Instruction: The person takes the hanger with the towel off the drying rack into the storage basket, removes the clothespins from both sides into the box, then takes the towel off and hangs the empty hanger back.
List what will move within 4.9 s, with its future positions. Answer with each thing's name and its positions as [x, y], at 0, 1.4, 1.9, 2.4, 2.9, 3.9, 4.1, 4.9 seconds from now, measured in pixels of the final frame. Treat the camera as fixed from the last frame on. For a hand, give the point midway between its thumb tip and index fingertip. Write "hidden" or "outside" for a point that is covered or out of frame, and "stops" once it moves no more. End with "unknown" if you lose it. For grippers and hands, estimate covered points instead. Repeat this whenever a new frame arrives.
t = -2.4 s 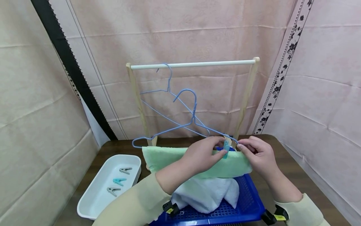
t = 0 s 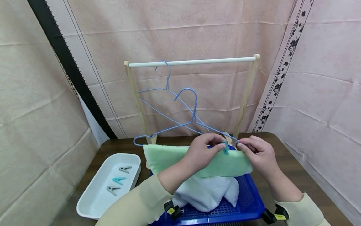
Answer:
light green towel: [210, 167] [202, 164] [198, 163] stops
teal clothespin: [226, 148] [217, 142] [202, 142] [187, 144] [169, 150] [137, 168] [130, 172] [115, 188]
left hand: [224, 144] [216, 140] [202, 141] [187, 145] [169, 151] [138, 167] [132, 171] [118, 191]

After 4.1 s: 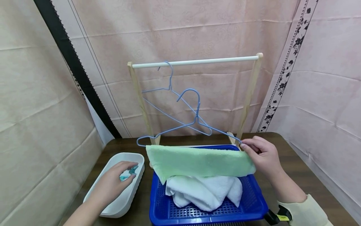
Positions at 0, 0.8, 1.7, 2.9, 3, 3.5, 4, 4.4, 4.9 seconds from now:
teal clothespin: [133, 170] [120, 186] [115, 197] [113, 198] [113, 198] [108, 200] stops
left hand: [135, 170] [122, 189] [113, 201] [111, 199] [110, 199] [117, 186] [129, 167] [137, 157] [149, 151]

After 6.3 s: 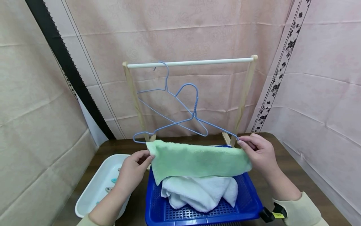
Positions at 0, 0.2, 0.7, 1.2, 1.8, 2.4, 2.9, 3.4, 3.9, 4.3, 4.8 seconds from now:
left hand: [152, 155] [155, 158] [162, 166] [164, 170] [166, 174] [167, 182] [170, 186] [172, 188] [174, 191] [173, 192] [169, 190]

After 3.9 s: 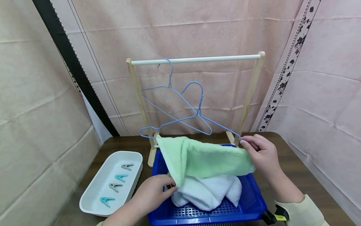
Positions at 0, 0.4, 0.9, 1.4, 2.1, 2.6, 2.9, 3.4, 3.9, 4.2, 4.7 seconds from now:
left hand: [176, 189] [176, 191] [172, 188] [166, 169] [159, 145] [160, 149] [161, 150] [164, 155] [166, 160] [166, 164] [167, 170]

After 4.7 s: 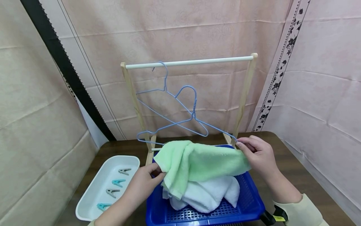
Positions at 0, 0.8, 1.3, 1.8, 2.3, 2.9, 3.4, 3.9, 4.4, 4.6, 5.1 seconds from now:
left hand: [165, 173] [162, 181] [162, 185] [161, 186] [160, 176] [163, 161] [170, 155] [175, 153] [177, 160] [177, 162] [176, 166]

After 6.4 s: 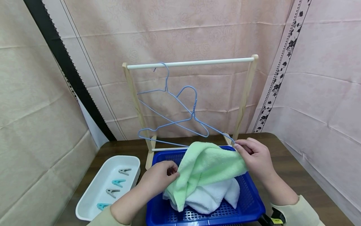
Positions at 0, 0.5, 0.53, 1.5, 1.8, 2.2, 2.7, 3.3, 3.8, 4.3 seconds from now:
light green towel: [201, 168] [201, 168] [201, 168] [202, 167] [202, 166] [201, 167] [202, 168] [202, 168] [203, 168] [203, 183]
left hand: [178, 174] [184, 163] [185, 162] [185, 157] [181, 160] [176, 162] [173, 164] [177, 165] [179, 166] [180, 174]

